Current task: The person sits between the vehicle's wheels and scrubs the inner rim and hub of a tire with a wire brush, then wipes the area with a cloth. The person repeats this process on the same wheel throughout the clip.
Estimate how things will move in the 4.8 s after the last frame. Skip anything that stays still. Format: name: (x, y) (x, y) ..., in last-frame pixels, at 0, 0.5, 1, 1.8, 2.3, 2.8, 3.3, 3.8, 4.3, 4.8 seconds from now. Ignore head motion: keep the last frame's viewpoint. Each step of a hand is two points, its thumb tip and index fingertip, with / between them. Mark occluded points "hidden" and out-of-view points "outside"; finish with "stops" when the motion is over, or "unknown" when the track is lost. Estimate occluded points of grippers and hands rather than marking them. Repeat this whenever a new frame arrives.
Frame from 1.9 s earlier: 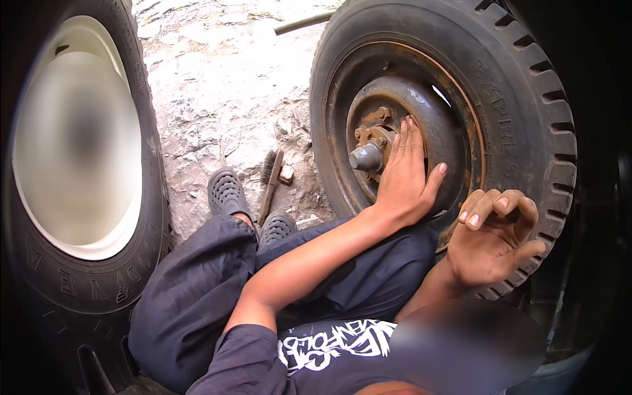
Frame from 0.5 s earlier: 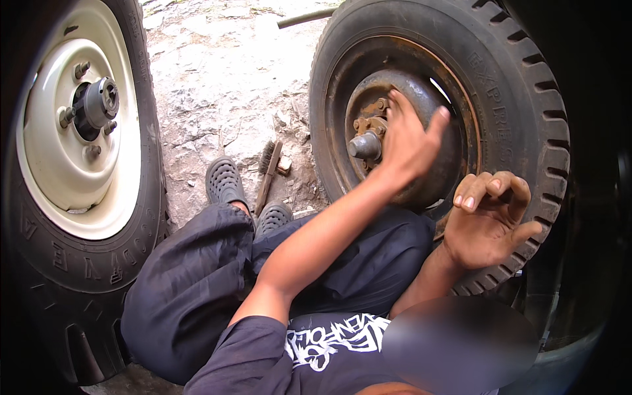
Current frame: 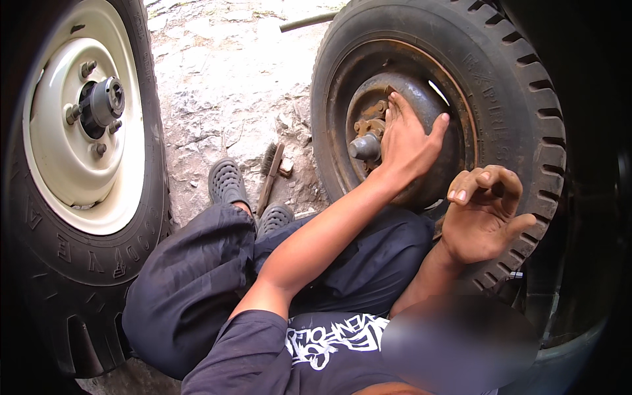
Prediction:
small reddish-brown piece of sandpaper: (393, 97) (402, 103) (413, 117) (409, 107) (411, 109) (415, 104) (410, 112) (416, 121) (425, 127) (447, 124)
left hand: (444, 116)/(390, 93) (455, 137)/(401, 105) (456, 160)/(415, 121) (456, 150)/(412, 111) (460, 154)/(414, 114) (461, 139)/(413, 109) (443, 151)/(407, 113) (425, 123)/(415, 121) (441, 173)/(417, 134) (433, 162)/(446, 118)
right hand: (538, 230)/(509, 170) (536, 227)/(506, 167) (537, 225)/(507, 171) (536, 220)/(499, 166) (535, 222)/(497, 166) (539, 226)/(496, 168) (526, 284)/(500, 204) (530, 231)/(548, 210) (540, 273)/(549, 215) (544, 271)/(546, 213)

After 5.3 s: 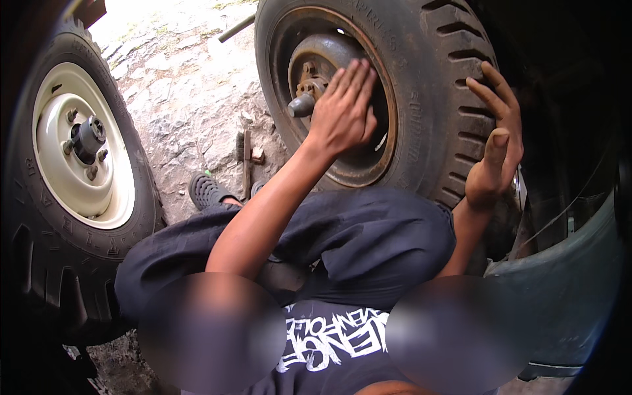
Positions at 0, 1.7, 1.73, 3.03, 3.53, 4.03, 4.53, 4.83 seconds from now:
small reddish-brown piece of sandpaper: (367, 71) (350, 58) (348, 54) (343, 41) (337, 39) (341, 43) (328, 36) (330, 37)
left hand: (370, 104)/(370, 67) (372, 100)/(358, 56) (371, 96)/(355, 53) (356, 69)/(357, 48) (353, 59)/(343, 41) (364, 68)/(350, 40) (354, 50)/(338, 36) (338, 45)/(322, 33)
right hand: (509, 132)/(476, 80) (500, 128)/(467, 87) (501, 127)/(467, 86) (524, 146)/(481, 91) (531, 155)/(483, 94) (532, 160)/(484, 97) (530, 156)/(486, 93) (531, 155)/(489, 92)

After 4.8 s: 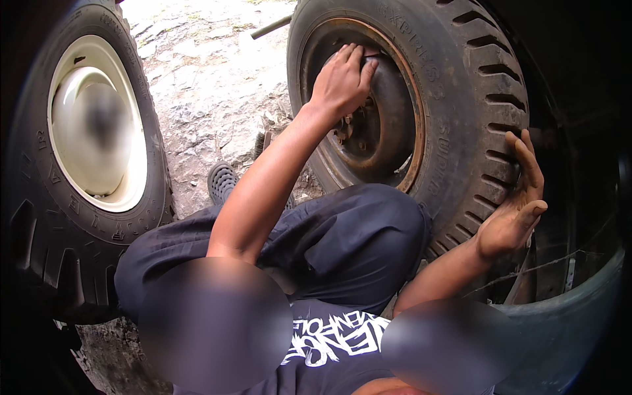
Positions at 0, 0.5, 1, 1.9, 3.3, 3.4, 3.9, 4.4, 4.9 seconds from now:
small reddish-brown piece of sandpaper: (368, 52) (374, 56) (364, 54) (350, 54) (423, 77) (426, 83) (435, 96) (440, 140) (436, 170)
left hand: (376, 62)/(361, 46) (396, 89)/(384, 56) (390, 75)/(366, 51) (365, 76)/(360, 68) (381, 60)/(381, 58) (386, 67)/(387, 65) (400, 87)/(394, 75) (407, 125)/(407, 115) (403, 148)/(407, 138)
right hand: (548, 210)/(520, 138) (547, 211)/(515, 141) (539, 199)/(515, 142) (481, 14)/outside (578, 54)/(544, 6) (575, 49)/(533, 3) (549, 72)/(495, 32) (575, 100)/(533, 45) (550, 87)/(511, 48)

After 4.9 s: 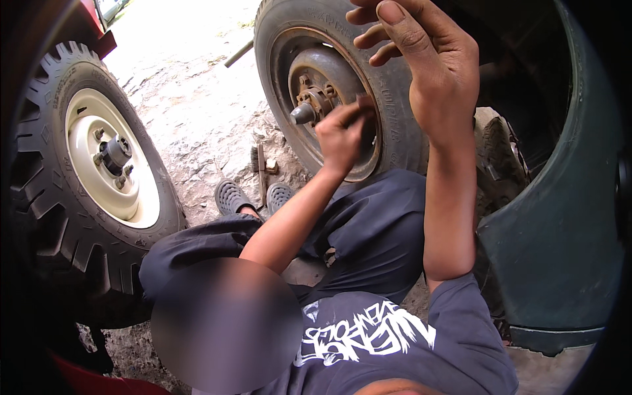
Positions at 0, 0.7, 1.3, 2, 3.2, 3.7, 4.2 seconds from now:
wooden-handled wire brush: (260, 170) (260, 170) (260, 170) (260, 170) (262, 164) (280, 122) (289, 137)
small reddish-brown piece of sandpaper: (364, 103) (366, 118) (341, 170) (319, 148) (230, 166) stops
left hand: (366, 115)/(367, 105) (372, 132)/(374, 120) (350, 174)/(355, 171) (335, 165)/(335, 159) (272, 189)/(256, 182) (283, 139)/(286, 143) (292, 155)/(292, 157)
right hand: outside outside (314, 6)/(298, 10) (332, 8)/(316, 8) (301, 28)/(299, 20) (295, 32)/(292, 23) (290, 45)/(285, 35)

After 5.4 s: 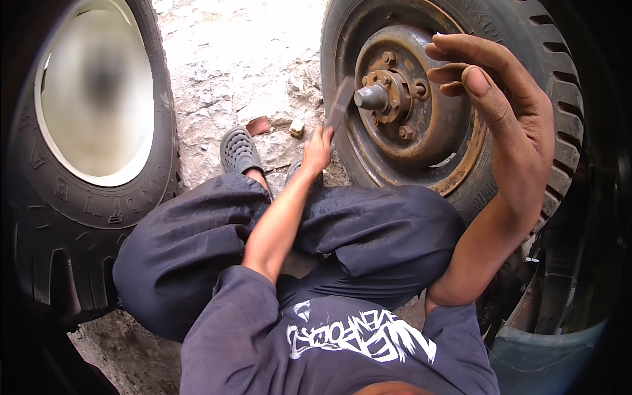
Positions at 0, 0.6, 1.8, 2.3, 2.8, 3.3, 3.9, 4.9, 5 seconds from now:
wooden-handled wire brush: (337, 113) (347, 111) (347, 119) (335, 127) (334, 88) (371, 136) (384, 15) (463, 176) (458, 188)
left hand: (333, 129)/(326, 125) (340, 126)/(333, 126) (334, 125)/(329, 130) (328, 129)/(326, 136) (339, 94)/(326, 92) (347, 127)/(347, 125) (377, 31)/(398, 41) (281, 73)/(261, 49) (278, 70)/(258, 49)
right hand: (478, 71)/(445, 43) (467, 78)/(438, 51) (453, 80)/(429, 52) (447, 68)/(424, 45) (451, 68)/(428, 46) (458, 72)/(436, 48) (428, 93)/(449, 65) (401, 127)/(417, 90) (400, 129)/(416, 92)

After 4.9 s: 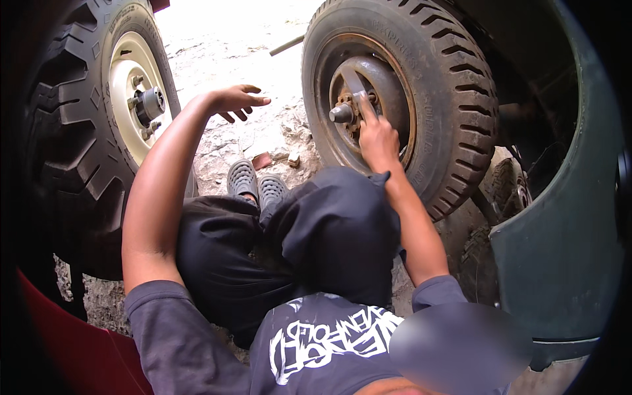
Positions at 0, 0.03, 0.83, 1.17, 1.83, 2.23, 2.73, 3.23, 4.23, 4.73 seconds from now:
wooden-handled wire brush: (359, 96) (359, 100) (364, 100) (366, 112) (369, 113) (367, 111) (366, 104) (360, 93) (357, 88) (365, 98)
left hand: (269, 104)/(252, 93) (267, 102)/(250, 93) (247, 89)/(233, 95) (234, 92)/(219, 98) (283, 99)/(294, 91) (316, 106)/(324, 106) (291, 115)/(287, 117) (299, 119)/(294, 121) (294, 124)/(292, 102) (273, 124)/(279, 111)
right hand: (363, 129)/(366, 97) (362, 131)/(365, 99) (374, 127)/(366, 100) (372, 141)/(369, 113) (372, 146)/(372, 116) (370, 146)/(373, 117) (372, 139)/(370, 110) (370, 121)/(363, 92) (368, 113)/(361, 85) (373, 130)/(371, 101)

